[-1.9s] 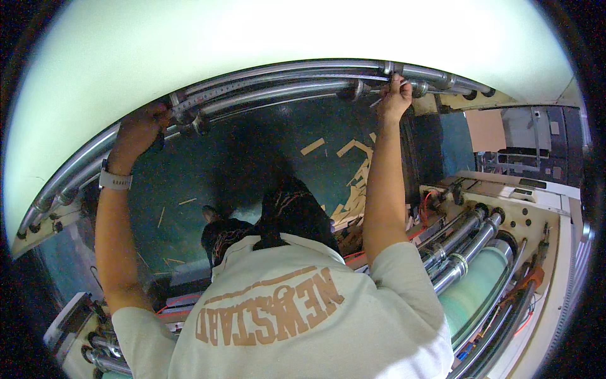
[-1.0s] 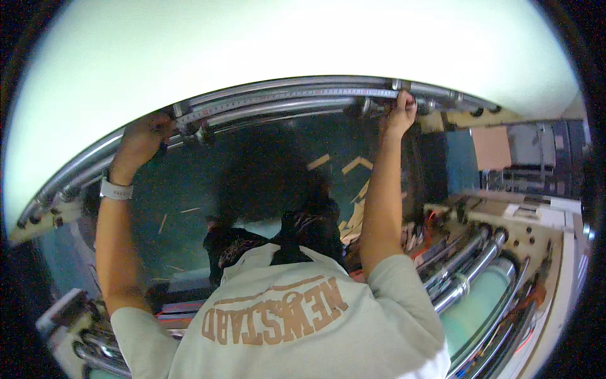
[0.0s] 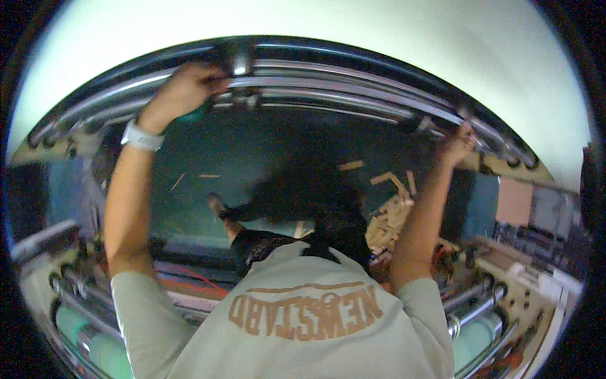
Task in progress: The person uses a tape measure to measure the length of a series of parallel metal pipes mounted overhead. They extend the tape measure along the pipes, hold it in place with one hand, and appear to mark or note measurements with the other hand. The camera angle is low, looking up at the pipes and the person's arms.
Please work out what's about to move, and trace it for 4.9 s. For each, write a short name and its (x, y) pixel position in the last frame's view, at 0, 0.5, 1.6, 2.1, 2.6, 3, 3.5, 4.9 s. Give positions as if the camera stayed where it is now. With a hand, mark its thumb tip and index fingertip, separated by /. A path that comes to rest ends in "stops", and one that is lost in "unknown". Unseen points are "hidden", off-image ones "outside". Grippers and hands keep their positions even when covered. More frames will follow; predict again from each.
tape measure with green case and white blade: (331, 86) (341, 76) (345, 73) (346, 84) (365, 91) (365, 90) (365, 90) (336, 88)
left hand: (228, 83)/(224, 81) (249, 70)/(236, 75) (235, 70)/(236, 75) (244, 82)/(240, 77) (234, 82)/(231, 84) (229, 82)/(225, 88) (224, 83)/(220, 90) (228, 82)/(226, 78)
right hand: (467, 123)/(464, 124) (475, 120)/(471, 119) (479, 122)/(477, 120) (473, 122)/(471, 122) (466, 123)/(465, 127) (464, 121)/(462, 125) (465, 120)/(463, 125) (468, 128)/(465, 124)

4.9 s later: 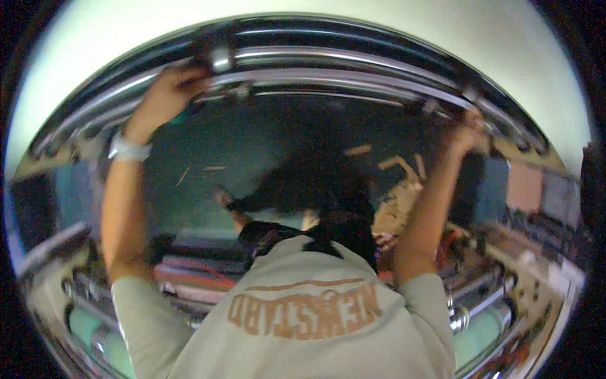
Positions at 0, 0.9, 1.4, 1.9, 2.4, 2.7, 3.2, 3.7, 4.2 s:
tape measure with green case and white blade: (327, 75) (328, 59) (336, 68) (347, 68) (350, 69) (348, 69) (354, 71) (336, 72) (329, 65)
thin metal hex key: hidden hidden hidden (426, 122) (424, 121) (428, 132) (454, 118) hidden hidden
left hand: (208, 80)/(207, 76) (211, 78)/(212, 78) (207, 73)/(202, 72) (211, 70)/(200, 83) (211, 70)/(201, 83) (208, 72)/(199, 83) (212, 72)/(201, 81) (213, 76)/(203, 82) (227, 70)/(216, 77)
right hand: (474, 112)/(471, 108) (480, 106)/(479, 108) (473, 103)/(470, 105) (461, 107)/(440, 101) (460, 106)/(441, 101) (462, 111)/(450, 112) (472, 102)/(470, 108) (474, 105)/(473, 110) (484, 108)/(480, 106)

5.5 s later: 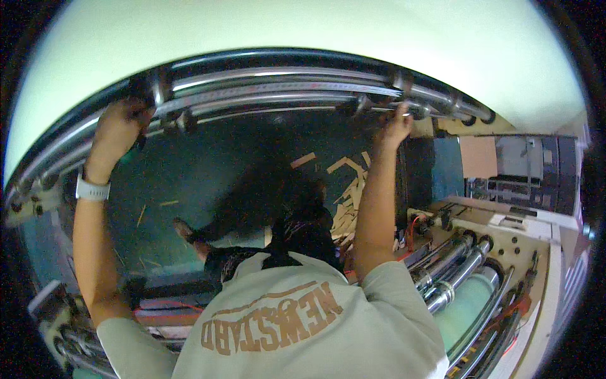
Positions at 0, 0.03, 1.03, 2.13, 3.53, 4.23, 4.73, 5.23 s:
thin metal hex key: (386, 115) (380, 111) (361, 127) (375, 115) hidden hidden (361, 127) (360, 125)
left hand: (150, 106)/(144, 108) (146, 109)/(140, 112) (152, 107)/(142, 120) (150, 107)/(139, 119) (164, 101)/(158, 103) (149, 106)/(143, 111) (150, 107)/(140, 121) (150, 106)/(140, 121)
right hand: (404, 101)/(398, 106) (398, 102)/(391, 106) (393, 102)/(375, 102) (398, 104)/(387, 105) (415, 99)/(418, 92) (410, 103)/(406, 109) (392, 103)/(374, 104) (391, 103)/(375, 104)

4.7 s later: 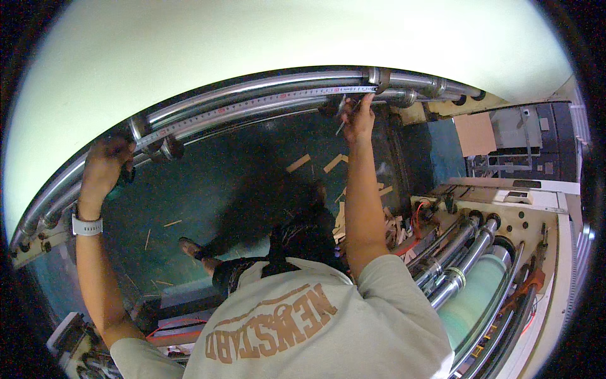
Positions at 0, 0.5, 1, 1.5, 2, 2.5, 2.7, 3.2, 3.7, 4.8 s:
tape measure with green case and white blade: (248, 103) (247, 103) (248, 102) (249, 102) (239, 106) (236, 98) (237, 94) stops
thin metal hex key: (344, 123) (343, 121) (344, 122) (366, 103) hidden hidden hidden hidden hidden hidden
left hand: (130, 143)/(125, 157) (131, 143)/(125, 158) (131, 142)/(125, 156) (132, 143)/(125, 155) (136, 145)/(132, 149) (141, 140)/(137, 142) (141, 135)/(137, 139) (141, 135)/(135, 137) (140, 133)/(135, 134) (126, 139)/(130, 138)
right hand: (371, 93)/(354, 97) (371, 93)/(355, 97) (372, 93)/(355, 98) (382, 87)/(381, 93) (385, 85)/(387, 89) (395, 83)/(394, 81) stops

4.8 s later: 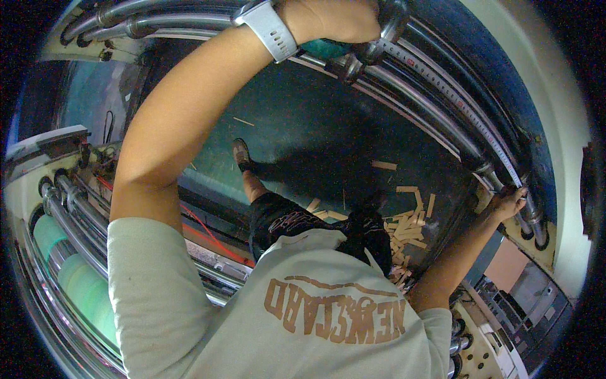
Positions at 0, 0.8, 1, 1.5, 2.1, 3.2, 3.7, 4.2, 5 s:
tape measure with green case and white blade: (447, 90) (445, 98) (449, 101) (445, 98) (447, 124) (440, 91) (439, 88) (443, 92) (443, 91)
left hand: (367, 27)/(360, 28) (362, 31)/(338, 27) (361, 31)/(339, 31) (356, 32)/(332, 31) (364, 65)/(347, 67) (371, 40)/(364, 32) (366, 35)/(360, 28) (369, 32)/(361, 29) (365, 31)/(358, 23)

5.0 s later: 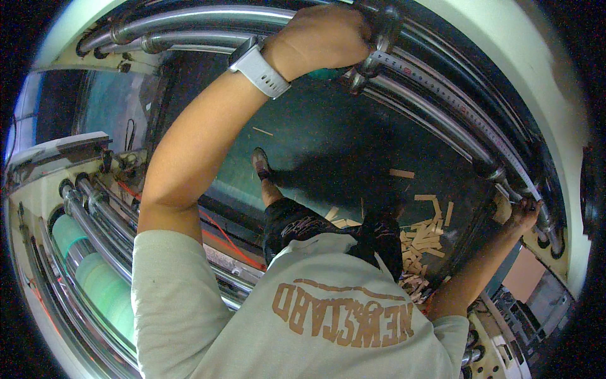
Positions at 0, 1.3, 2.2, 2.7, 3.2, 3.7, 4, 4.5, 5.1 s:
tape measure with green case and white blade: (449, 98) (465, 120) (493, 142) (493, 143) (495, 145) (447, 107) (443, 104) (444, 103) (452, 109)
thin metal hex key: hidden (502, 194) (511, 198) (508, 200) (507, 199) (495, 207) (482, 190) (484, 192) (485, 202)
left hand: (362, 45)/(356, 36) (333, 41)/(332, 32) (315, 33)/(305, 36) (319, 32)/(306, 36) (332, 33)/(323, 40) (324, 35)/(316, 40) (316, 32)/(309, 36) (313, 32)/(307, 34) (335, 33)/(325, 37)
right hand: (539, 200)/(534, 190) (530, 192)/(527, 186) (535, 193)/(530, 198) (532, 194)/(527, 198) (532, 193)/(527, 197) (522, 204)/(515, 199) (508, 183)/(498, 173) (510, 182)/(501, 173) (514, 192)/(505, 190)

